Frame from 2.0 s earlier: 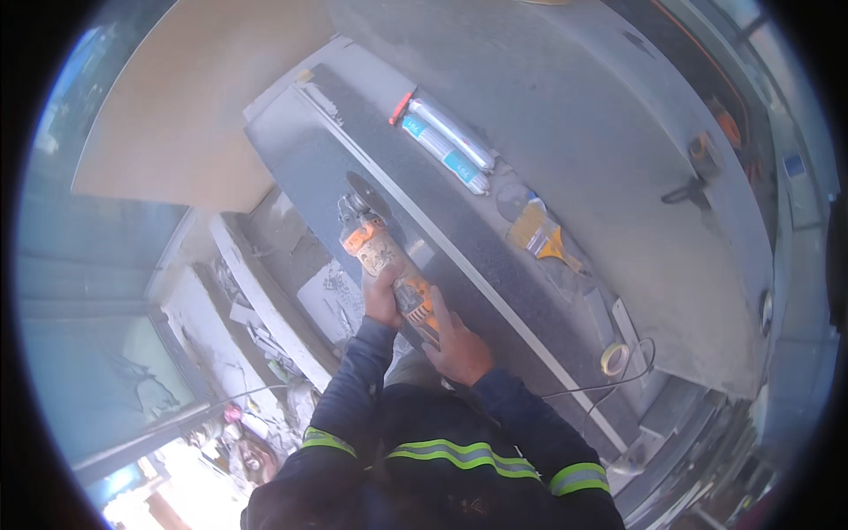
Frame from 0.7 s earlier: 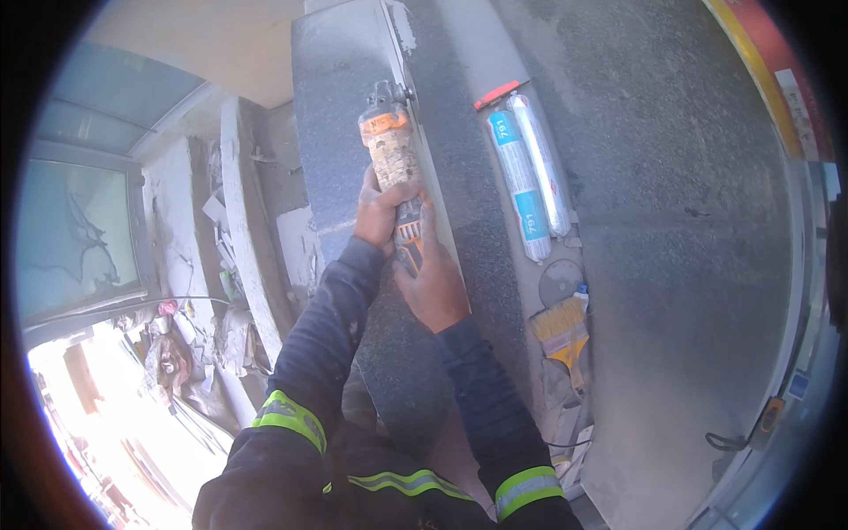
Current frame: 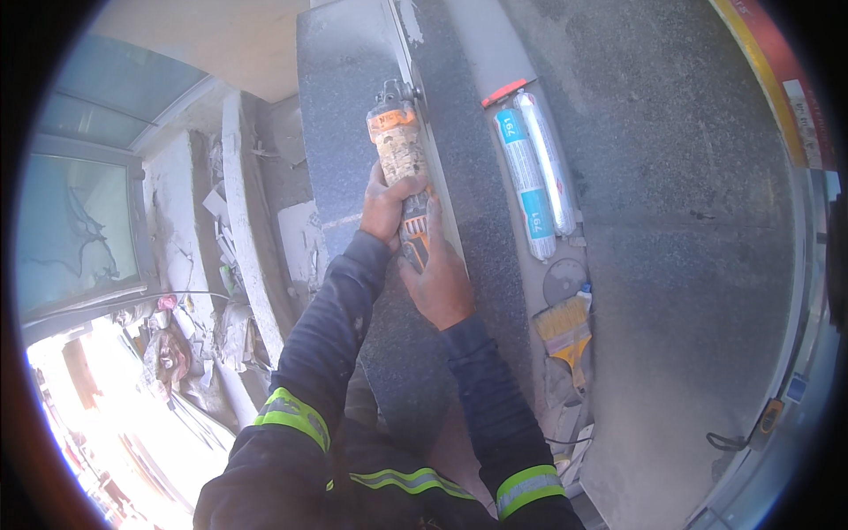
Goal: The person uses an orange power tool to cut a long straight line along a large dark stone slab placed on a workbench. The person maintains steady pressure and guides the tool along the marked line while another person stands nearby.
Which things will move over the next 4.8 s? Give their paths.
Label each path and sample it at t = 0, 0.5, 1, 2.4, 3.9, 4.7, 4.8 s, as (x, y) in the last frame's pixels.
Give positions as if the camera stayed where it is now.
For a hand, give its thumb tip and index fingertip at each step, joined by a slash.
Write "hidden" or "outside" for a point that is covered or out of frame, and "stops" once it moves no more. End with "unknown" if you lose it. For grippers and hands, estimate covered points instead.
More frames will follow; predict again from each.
orange angle grinder: (404, 171) (405, 177) (400, 157) (405, 186) (411, 206) (408, 187) (407, 181)
left hand: (418, 178)/(405, 155) (415, 183)/(406, 162) (413, 158)/(405, 147) (420, 190)/(404, 173) (425, 211)/(406, 190) (424, 188)/(409, 176) (422, 180)/(410, 171)
right hand: (404, 263)/(442, 199) (404, 270)/(441, 205) (401, 248)/(433, 179) (404, 282)/(440, 212) (406, 302)/(445, 233) (410, 282)/(443, 213) (409, 276)/(442, 207)

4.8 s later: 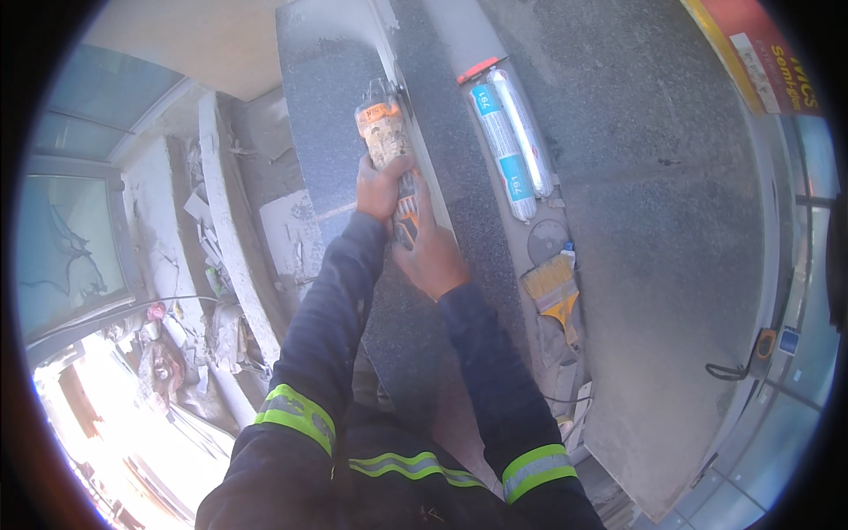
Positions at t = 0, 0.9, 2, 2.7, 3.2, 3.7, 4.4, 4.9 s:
orange angle grinder: (391, 156) (397, 176) (392, 161) (396, 178) (399, 186) (400, 191) (394, 160) (399, 181)
left hand: (405, 154)/(392, 148) (406, 170)/(402, 165) (402, 153)/(397, 152) (407, 173)/(400, 167) (413, 181)/(404, 174) (415, 186)/(404, 179) (405, 153)/(401, 149) (409, 176)/(407, 170)
right hand: (399, 246)/(426, 178) (406, 272)/(434, 199) (399, 256)/(431, 186) (405, 277)/(437, 208) (408, 282)/(440, 213) (412, 287)/(441, 219) (400, 255)/(433, 187) (408, 289)/(444, 224)

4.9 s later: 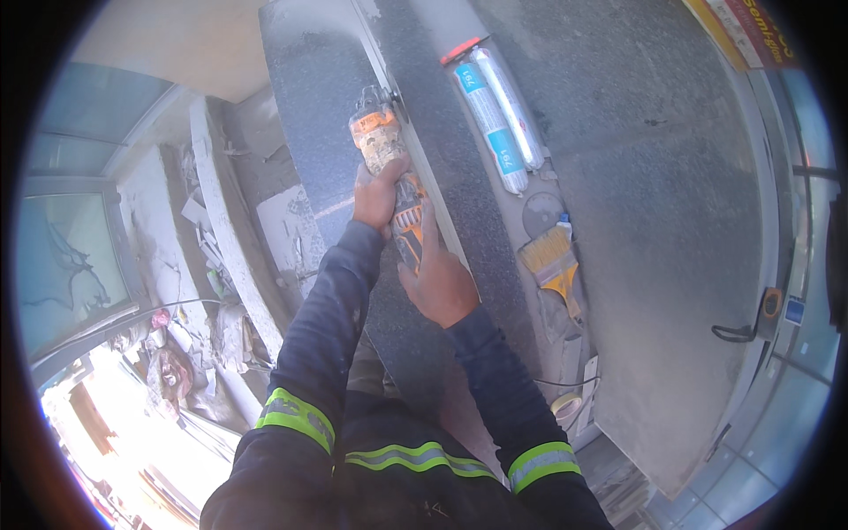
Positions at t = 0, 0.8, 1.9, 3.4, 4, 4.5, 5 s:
orange angle grinder: (388, 163) (393, 180) (390, 167) (389, 165) (401, 191) (396, 178) (392, 172)
left hand: (398, 157)/(396, 152) (409, 174)/(399, 167) (405, 158)/(396, 153) (388, 137)/(369, 133) (413, 194)/(412, 194) (403, 172)/(407, 169) (392, 161)/(406, 165)
right hand: (404, 269)/(436, 202) (410, 286)/(443, 219) (407, 269)/(439, 203) (409, 281)/(430, 216) (421, 308)/(443, 241) (416, 293)/(440, 228) (413, 289)/(433, 224)

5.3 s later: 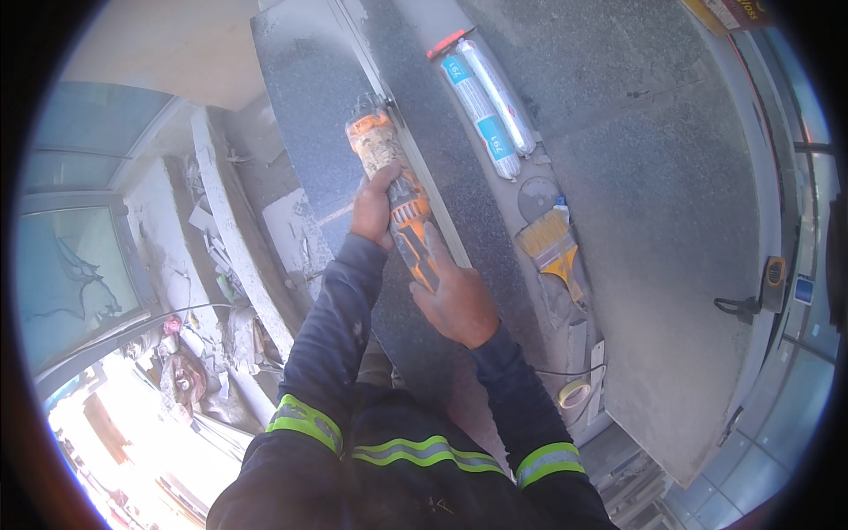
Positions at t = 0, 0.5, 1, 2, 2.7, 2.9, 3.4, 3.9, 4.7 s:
orange angle grinder: (390, 174) (393, 181) (396, 188) (402, 213) (388, 164) (386, 167) (396, 186) (392, 181) (390, 170)
left hand: (390, 163)/(403, 165) (397, 174)/(404, 169) (396, 175)/(406, 175) (408, 206)/(412, 199) (388, 153)/(399, 156) (387, 155)/(398, 158) (402, 175)/(404, 171) (396, 166)/(403, 167) (392, 158)/(400, 160)
right hand: (415, 287)/(435, 220) (419, 295)/(439, 228) (421, 301)/(441, 234) (429, 329)/(450, 264) (413, 274)/(432, 209) (412, 279)/(431, 213) (423, 297)/(442, 232) (421, 295)/(438, 230) (420, 290)/(436, 222)

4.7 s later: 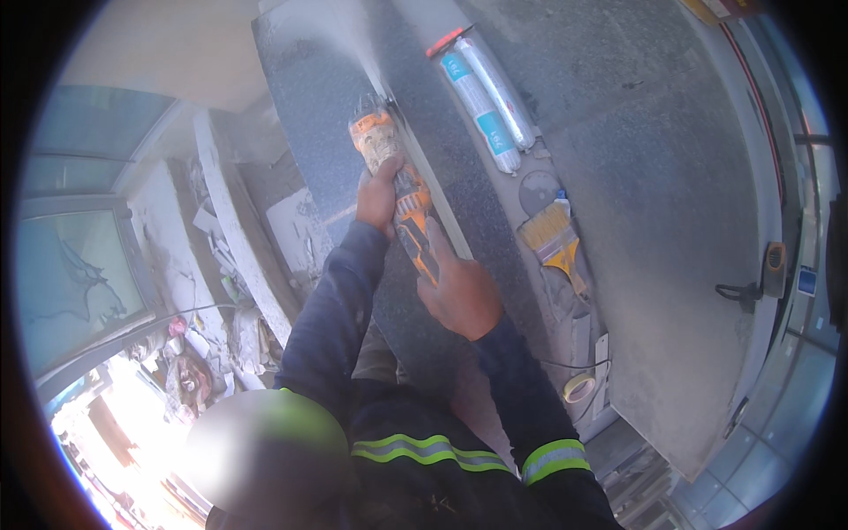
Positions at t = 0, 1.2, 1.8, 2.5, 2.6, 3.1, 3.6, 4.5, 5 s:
orange angle grinder: (391, 166) (406, 209) (412, 216) (401, 191) (395, 177) (408, 210) (394, 174) (398, 188) (407, 204)
left hand: (393, 154)/(401, 157) (411, 195)/(412, 191) (419, 207)/(418, 201) (409, 180)/(408, 175) (399, 163)/(404, 161) (417, 196)/(415, 192) (397, 160)/(403, 160) (408, 178)/(405, 173) (414, 192)/(412, 187)
right hand: (422, 283)/(437, 216) (439, 327)/(454, 259) (445, 336)/(460, 271) (434, 306)/(448, 241) (427, 289)/(441, 223) (442, 326)/(457, 257) (428, 287)/(441, 221) (432, 305)/(446, 238) (442, 324)/(453, 259)

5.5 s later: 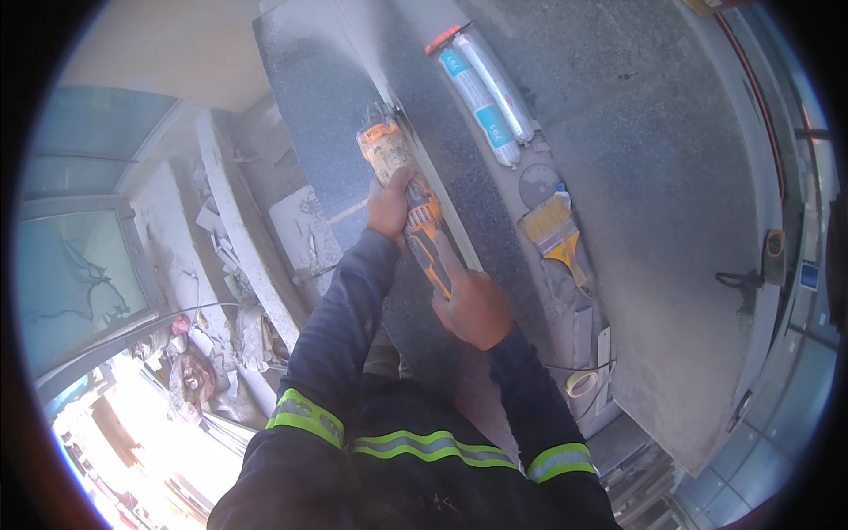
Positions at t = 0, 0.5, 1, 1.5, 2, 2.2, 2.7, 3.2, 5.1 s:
orange angle grinder: (399, 179) (410, 203) (400, 182) (408, 201) (411, 208) (412, 210) (417, 221) stops
left hand: (404, 166)/(408, 167) (417, 190)/(414, 186) (405, 170)/(410, 171) (417, 189)/(414, 188) (419, 196)/(416, 194) (422, 198)/(417, 195) (425, 209)/(420, 202) (430, 217)/(425, 210) (420, 208)/(424, 203)
right hand: (439, 297)/(443, 230) (448, 326)/(456, 257) (439, 303)/(445, 234) (446, 325)/(453, 255) (450, 330)/(457, 262) (451, 333)/(459, 265) (455, 341)/(462, 276) stops

